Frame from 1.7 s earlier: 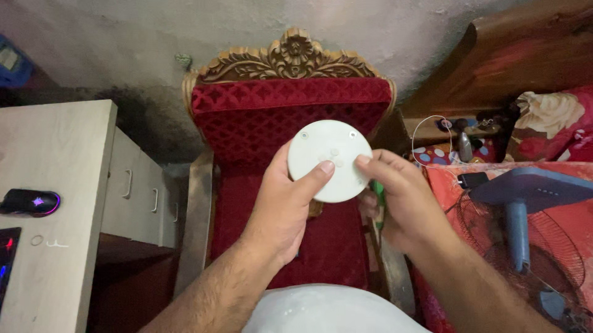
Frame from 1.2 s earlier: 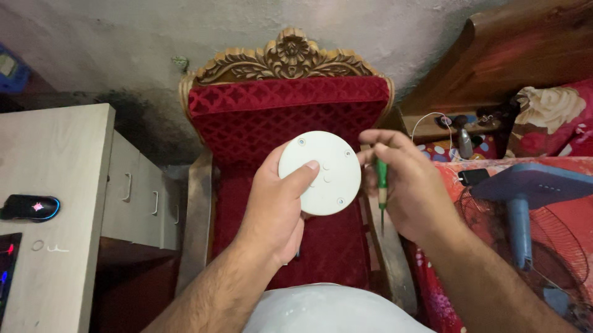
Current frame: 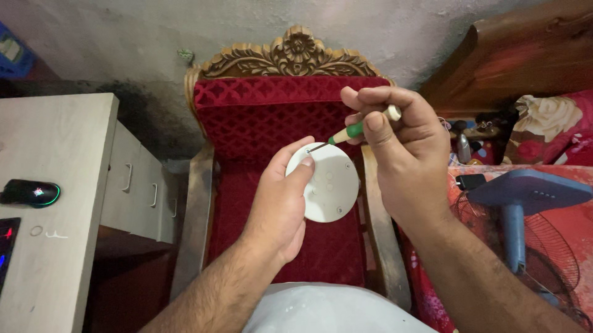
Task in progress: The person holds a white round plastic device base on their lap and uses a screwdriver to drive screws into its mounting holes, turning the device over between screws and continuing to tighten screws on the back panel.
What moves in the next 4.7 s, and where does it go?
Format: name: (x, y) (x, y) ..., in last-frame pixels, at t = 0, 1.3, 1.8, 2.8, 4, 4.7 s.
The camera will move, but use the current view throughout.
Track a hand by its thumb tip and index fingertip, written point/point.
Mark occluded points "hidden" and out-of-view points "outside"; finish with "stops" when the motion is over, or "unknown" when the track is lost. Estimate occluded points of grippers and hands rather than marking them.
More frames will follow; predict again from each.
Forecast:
white round plastic device base: (322, 182) (322, 203) (317, 205) (321, 205) (324, 209) (331, 214)
green and cream screwdriver: (352, 131) (334, 153) (329, 153) (329, 155) (332, 157) (338, 164)
left hand: (308, 159)/(318, 140) (309, 171)/(322, 163) (305, 174)/(319, 166) (308, 174)/(324, 166) (315, 179)/(328, 169) (323, 182)/(338, 175)
right hand: (371, 115)/(366, 94) (339, 145)/(338, 133) (337, 149)/(333, 115) (333, 148)/(327, 121) (333, 152)/(331, 110) (336, 154)/(338, 117)

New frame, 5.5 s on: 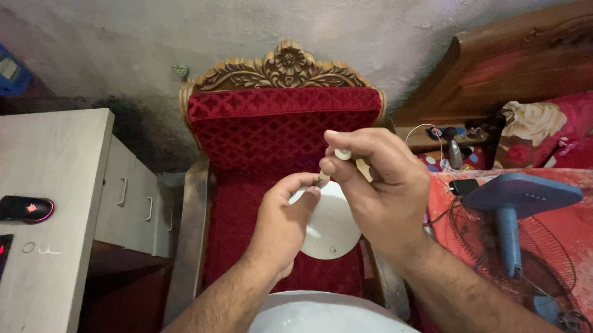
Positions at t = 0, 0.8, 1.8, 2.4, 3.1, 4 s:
green and cream screwdriver: (330, 170) (333, 166) (332, 162) (335, 164) (342, 157) (337, 162)
left hand: (315, 189)/(328, 182) (320, 189)/(331, 178) (321, 185)/(332, 175) (320, 188)/(332, 177) (320, 181)/(332, 169) (315, 185)/(325, 170)
right hand: (326, 162)/(332, 136) (331, 158)/(342, 136) (335, 161)/(337, 135) (340, 163)/(345, 134) (354, 154)/(358, 126) (342, 156)/(344, 130)

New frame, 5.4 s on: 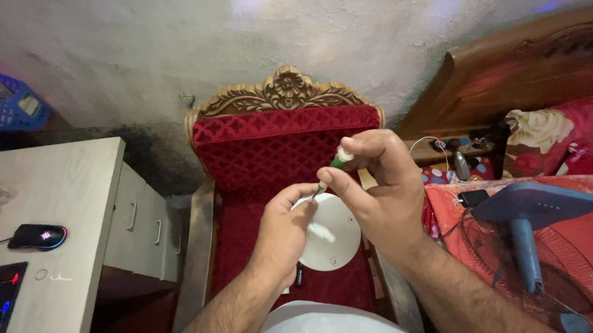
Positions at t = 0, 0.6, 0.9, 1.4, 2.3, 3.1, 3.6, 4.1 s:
green and cream screwdriver: (333, 169) (330, 180) (326, 183) (325, 181) (333, 164) (327, 167) (329, 170) (327, 172)
left hand: (313, 200)/(328, 191) (313, 202)/(328, 193) (312, 206)/(327, 196) (311, 205)/(326, 193) (311, 191)/(325, 178) (310, 192)/(323, 181) (311, 197)/(327, 194) (319, 202)/(317, 195)
right hand: (331, 171)/(346, 150) (325, 178)/(337, 153) (328, 178)/(328, 153) (333, 170)/(322, 141) (334, 162)/(354, 139) (336, 161)/(331, 136) (336, 160)/(342, 130) (333, 166)/(341, 145)

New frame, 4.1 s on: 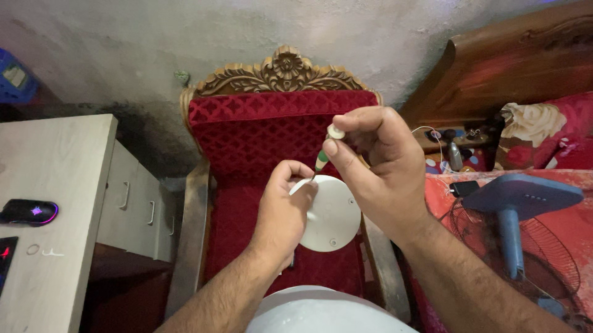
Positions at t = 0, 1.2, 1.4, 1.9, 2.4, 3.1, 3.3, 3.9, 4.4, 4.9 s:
left hand: (315, 185)/(314, 177) (315, 184)/(320, 181) (315, 185)/(319, 182) (316, 187)/(321, 185) stops
right hand: (332, 147)/(340, 126) (327, 154)/(331, 130) (327, 151)/(331, 128) (329, 152)/(329, 132) (325, 155)/(323, 124) (320, 165)/(319, 134) (324, 159)/(323, 128) (326, 155)/(328, 127) (325, 156)/(331, 127) (332, 153)/(330, 121)

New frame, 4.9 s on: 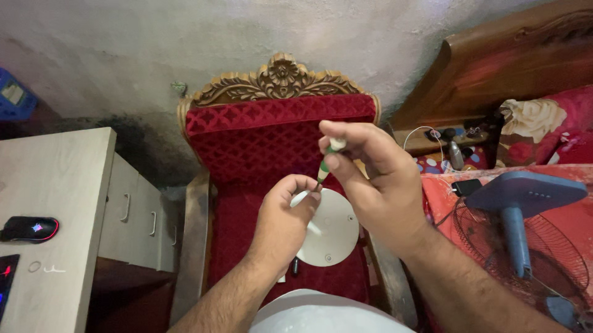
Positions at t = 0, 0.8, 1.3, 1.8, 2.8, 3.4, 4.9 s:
green and cream screwdriver: (327, 163) (326, 170) (327, 171) (325, 173) (327, 173) (325, 179) (326, 174)
right hand: (329, 161)/(326, 129) (321, 169)/(320, 141) (328, 165)/(325, 133) (327, 170)/(326, 146) (330, 169)/(324, 141) (316, 179)/(318, 148) (327, 173)/(321, 145)

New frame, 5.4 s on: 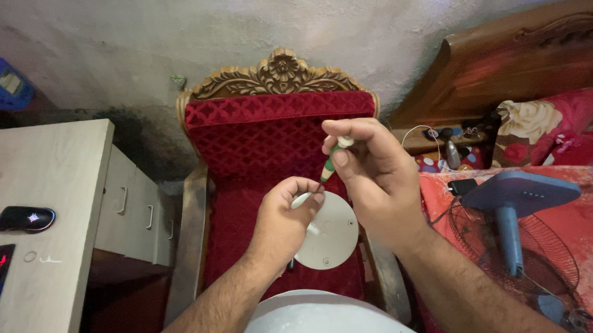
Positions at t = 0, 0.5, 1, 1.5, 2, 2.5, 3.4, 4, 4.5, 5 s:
white round plastic device base: (324, 230) (321, 223) (320, 218) (317, 220) (314, 214) (340, 235) hidden hidden hidden (344, 211)
green and cream screwdriver: (331, 163) (369, 150) (351, 189) (349, 191) (347, 192) hidden hidden hidden hidden (368, 179)
small silver screw: hidden hidden hidden hidden hidden (330, 155) (355, 199) (321, 180) (302, 188) (276, 183)
left hand: (322, 195)/(325, 194) (316, 190)/(320, 187) (314, 185)/(318, 182) (314, 186)/(319, 182) (303, 175)/(307, 170) (312, 149)/(337, 135) (189, 103)/(386, 93) (31, 111)/(368, 18) (77, 125)/(345, 33) (111, 127)/(299, 69)
right hand: (336, 157)/(329, 129) (355, 150)/(348, 136) (330, 187)/(323, 184) (322, 193)/(324, 170) (324, 193)/(317, 183) (336, 183)/(325, 167) (338, 180)/(329, 165) (343, 181)/(334, 167) (338, 183)/(331, 170) (350, 178)/(342, 169)

